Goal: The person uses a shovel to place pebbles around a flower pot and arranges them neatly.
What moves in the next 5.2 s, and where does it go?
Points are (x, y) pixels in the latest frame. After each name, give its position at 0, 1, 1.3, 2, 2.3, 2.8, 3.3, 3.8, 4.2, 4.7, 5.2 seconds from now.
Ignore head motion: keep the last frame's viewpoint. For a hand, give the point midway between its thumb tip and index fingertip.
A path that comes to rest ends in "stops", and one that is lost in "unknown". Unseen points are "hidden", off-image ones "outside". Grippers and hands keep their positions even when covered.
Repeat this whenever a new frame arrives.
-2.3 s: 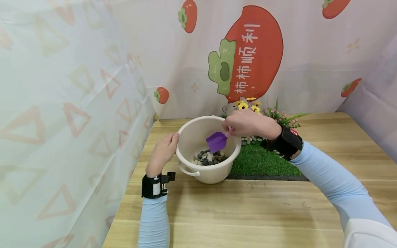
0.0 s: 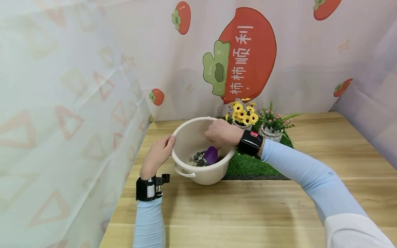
purple toy shovel with pink handle: (212, 155) (204, 162) (201, 160) (198, 157) (198, 156) (198, 150) (197, 146) (197, 144) (199, 141) (204, 136) (210, 130)
scoopful of mixed pebbles: hidden hidden hidden (190, 161) (189, 159) (187, 155) (185, 149) (184, 146) (186, 141) (192, 135) (198, 130)
right hand: (215, 141) (210, 158) (206, 158) (202, 154) (201, 152) (202, 147) (204, 145) (205, 144) (208, 142) (214, 138) (222, 133)

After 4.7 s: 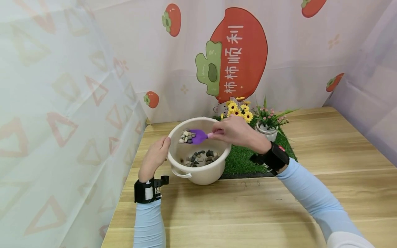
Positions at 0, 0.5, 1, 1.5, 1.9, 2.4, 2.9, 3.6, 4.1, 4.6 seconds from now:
purple toy shovel with pink handle: (199, 136) (205, 130) (213, 125) (226, 121) (234, 119) (243, 121) (255, 126) (262, 135) (262, 142) (263, 143)
scoopful of mixed pebbles: (187, 136) (193, 131) (201, 124) (214, 119) (221, 117) (230, 118) (242, 123) (249, 131) (250, 138) (251, 139)
right hand: (209, 138) (216, 133) (225, 128) (239, 123) (246, 123) (258, 126) (268, 132) (274, 141) (271, 147) (272, 149)

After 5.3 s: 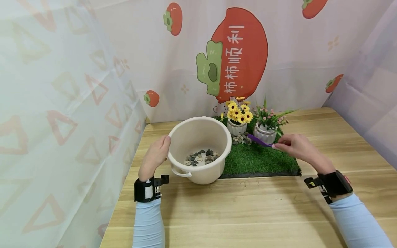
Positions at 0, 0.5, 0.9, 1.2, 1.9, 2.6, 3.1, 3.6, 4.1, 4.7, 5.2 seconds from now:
purple toy shovel with pink handle: (261, 142) (265, 143) (270, 143) (270, 140) (269, 140) (264, 142) (264, 141) (259, 131) (253, 124) (243, 119) (232, 118)
right hand: (274, 147) (279, 149) (285, 147) (287, 144) (287, 144) (282, 153) (280, 147) (276, 137) (273, 129) (266, 121) (250, 119)

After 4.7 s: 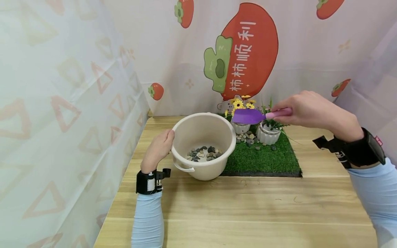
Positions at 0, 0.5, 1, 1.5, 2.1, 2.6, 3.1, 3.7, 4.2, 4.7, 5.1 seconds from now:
purple toy shovel with pink handle: (251, 117) (240, 115) (235, 129) (226, 134) (214, 140) (213, 148) (216, 150) (214, 150) (207, 155) (200, 157) (199, 154)
right hand: (274, 120) (258, 117) (253, 127) (244, 129) (227, 130) (219, 140) (219, 143) (217, 136) (211, 150) (204, 156) (202, 153)

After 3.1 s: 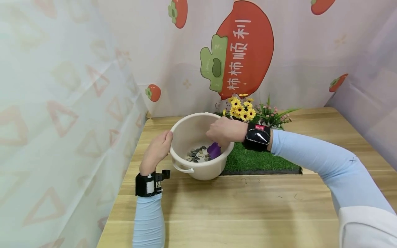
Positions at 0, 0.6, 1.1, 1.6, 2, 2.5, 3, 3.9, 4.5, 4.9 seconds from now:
purple toy shovel with pink handle: (215, 150) (212, 150) (206, 155) (199, 157) (198, 154) (198, 154) (196, 150) (195, 140) (195, 137) (196, 135)
scoopful of mixed pebbles: hidden hidden hidden (189, 155) (189, 155) (189, 155) (188, 152) (184, 140) (183, 135) (184, 132)
right hand: (217, 142) (215, 136) (210, 150) (203, 156) (201, 153) (199, 152) (200, 146) (203, 141) (203, 140) (205, 138)

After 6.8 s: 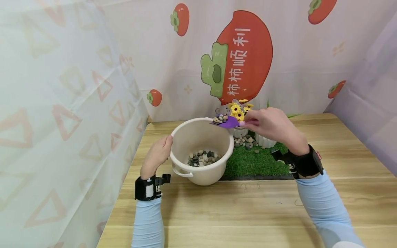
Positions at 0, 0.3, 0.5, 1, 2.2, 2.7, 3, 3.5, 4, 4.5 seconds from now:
purple toy shovel with pink handle: (230, 123) (240, 122) (245, 124) (259, 130) (275, 140) (277, 144) (278, 146) (282, 151) (286, 150) (288, 149)
scoopful of mixed pebbles: (220, 119) (230, 117) (235, 120) (248, 125) (266, 135) (268, 139) (269, 142) (271, 148) stops
right hand: (243, 126) (253, 127) (258, 130) (273, 138) (288, 148) (288, 149) (289, 151) (292, 154) (298, 154) (300, 156)

